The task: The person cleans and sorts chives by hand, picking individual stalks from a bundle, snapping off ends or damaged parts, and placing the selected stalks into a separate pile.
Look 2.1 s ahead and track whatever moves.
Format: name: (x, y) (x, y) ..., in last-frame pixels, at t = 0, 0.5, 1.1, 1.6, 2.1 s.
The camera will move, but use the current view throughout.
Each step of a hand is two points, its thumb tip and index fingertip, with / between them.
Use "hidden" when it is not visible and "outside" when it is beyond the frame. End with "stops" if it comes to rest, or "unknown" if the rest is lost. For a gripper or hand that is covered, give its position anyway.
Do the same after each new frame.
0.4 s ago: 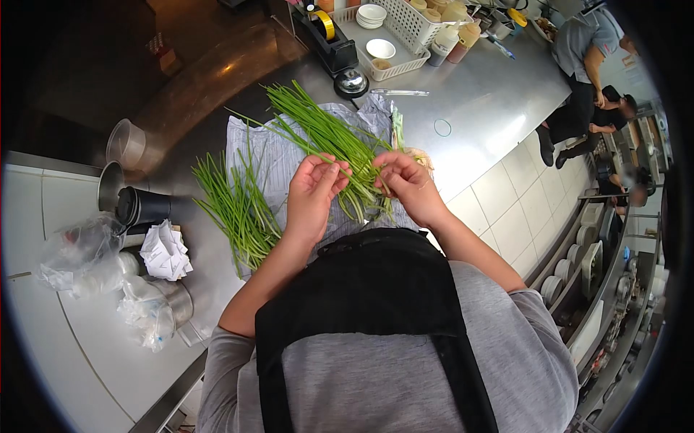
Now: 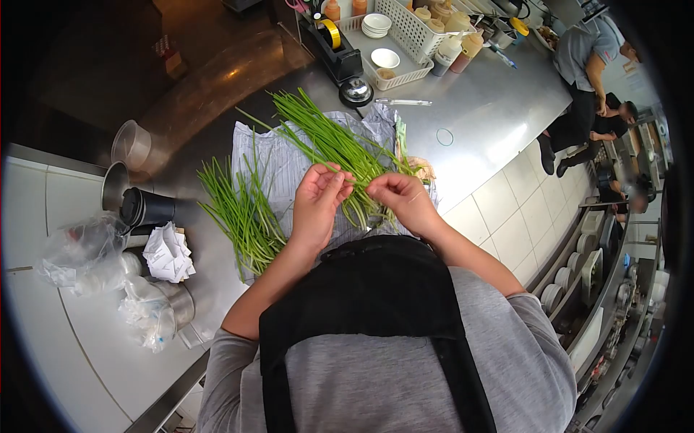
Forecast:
green chive stalk: (304, 150) (305, 208) (282, 233) (247, 226) hidden
thin green chive leaf: hidden (381, 142) (382, 134) (399, 142) (403, 160)
left hand: (339, 176)/(339, 171) (349, 215)/(355, 206) (321, 243)/(325, 233) (262, 245)/(250, 228) (403, 164)/(411, 169)
right hand: (368, 197)/(366, 197) (411, 155)/(405, 138) (406, 167)/(398, 161) (411, 181)/(408, 173) (401, 204)/(403, 199)

